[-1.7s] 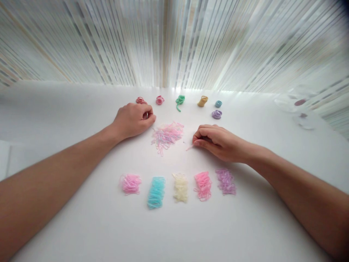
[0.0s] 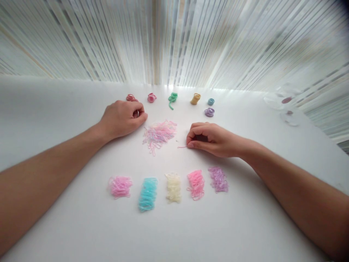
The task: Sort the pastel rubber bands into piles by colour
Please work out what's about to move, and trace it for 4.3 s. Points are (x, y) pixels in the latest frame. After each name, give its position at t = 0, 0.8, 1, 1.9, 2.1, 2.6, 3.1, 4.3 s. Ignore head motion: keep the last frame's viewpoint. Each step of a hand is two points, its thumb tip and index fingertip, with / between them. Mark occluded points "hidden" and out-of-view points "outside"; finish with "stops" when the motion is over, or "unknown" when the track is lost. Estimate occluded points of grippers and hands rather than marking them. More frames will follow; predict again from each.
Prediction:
coral pink rubber band: (183, 147) (197, 171) (198, 173) hidden hidden hidden hidden hidden
right hand: (187, 146)/(189, 147) (199, 170)/(205, 171) (202, 172)/(207, 175) (191, 137)/(200, 138) (190, 132)/(197, 137) stops

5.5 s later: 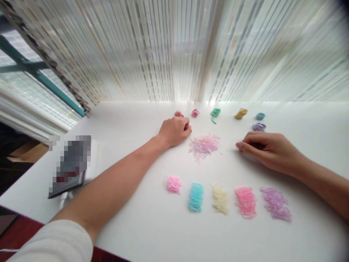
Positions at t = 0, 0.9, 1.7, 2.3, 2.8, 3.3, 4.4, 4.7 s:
pale pink rubber band: hidden hidden hidden (221, 159) (221, 159) (220, 161) (179, 180) (178, 181)
right hand: (236, 144)/(245, 153) (204, 165)/(206, 166) (218, 169)/(218, 174) (230, 159)/(230, 161) (231, 162)/(230, 161) (228, 160)/(228, 163) (186, 177)/(182, 183) (185, 178)/(181, 184)

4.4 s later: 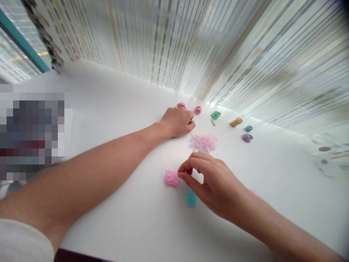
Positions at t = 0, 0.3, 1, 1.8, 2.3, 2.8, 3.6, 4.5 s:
light pink rubber band: (203, 167) (203, 167) (203, 167) (208, 170) (208, 170) (207, 168) (198, 179) (177, 188)
right hand: (184, 172)/(180, 178) (182, 172)/(178, 179) (211, 171)/(209, 174) (212, 167)/(211, 173) (213, 167)/(211, 173) (212, 166)/(212, 173) (204, 176)/(203, 186) (187, 185)/(183, 194)

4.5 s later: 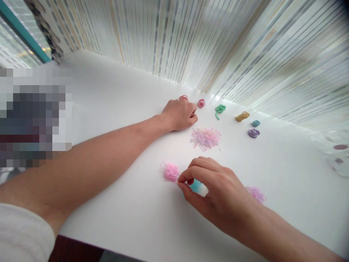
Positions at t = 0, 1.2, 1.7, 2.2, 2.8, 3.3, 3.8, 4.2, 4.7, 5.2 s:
left hand: (193, 115)/(190, 116) (193, 115)/(192, 116) (193, 115)/(191, 116) (193, 115)/(190, 116) (191, 114)/(187, 118) (190, 114)/(183, 117) stops
right hand: (186, 180)/(182, 188) (183, 180)/(184, 194) (187, 180)/(189, 198) (226, 149)/(225, 152) (244, 134)/(246, 139) (243, 131)/(244, 145) (241, 134)/(242, 147) stops

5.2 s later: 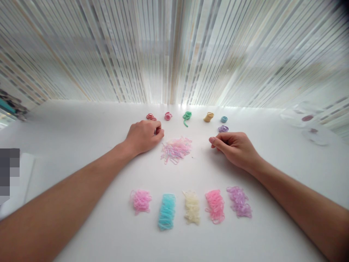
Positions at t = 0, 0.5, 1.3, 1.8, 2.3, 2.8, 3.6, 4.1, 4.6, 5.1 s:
lilac rubber band: hidden hidden hidden hidden (188, 140) (197, 139) (244, 190) (242, 192) hidden hidden
right hand: (206, 139)/(214, 151) (205, 140)/(213, 150) (205, 139)/(209, 148) (193, 141)/(190, 139) (191, 140)/(189, 142) (200, 139)/(200, 142) (248, 191)/(248, 195) (249, 196)/(245, 198) (246, 160)/(247, 164) (225, 135)/(227, 139)

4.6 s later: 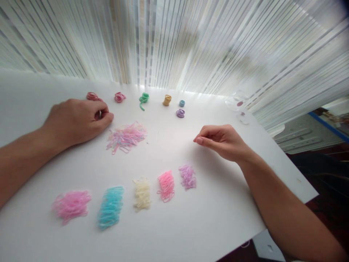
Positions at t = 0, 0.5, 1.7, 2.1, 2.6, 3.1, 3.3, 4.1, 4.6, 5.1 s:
light blue rubber band: hidden hidden hidden hidden hidden (144, 130) (144, 129) (150, 132) (157, 129) (159, 138)
left hand: (108, 116)/(98, 120) (110, 115)/(102, 122) (109, 117)/(103, 124) stops
right hand: (193, 141)/(196, 145) (176, 119)/(181, 124) (146, 127)/(148, 129) (144, 133)/(139, 133) (146, 135)/(143, 134) (141, 130)/(148, 130) (141, 128)/(149, 130) (148, 130)/(153, 132) (156, 122)/(159, 125) (163, 137)/(164, 137)

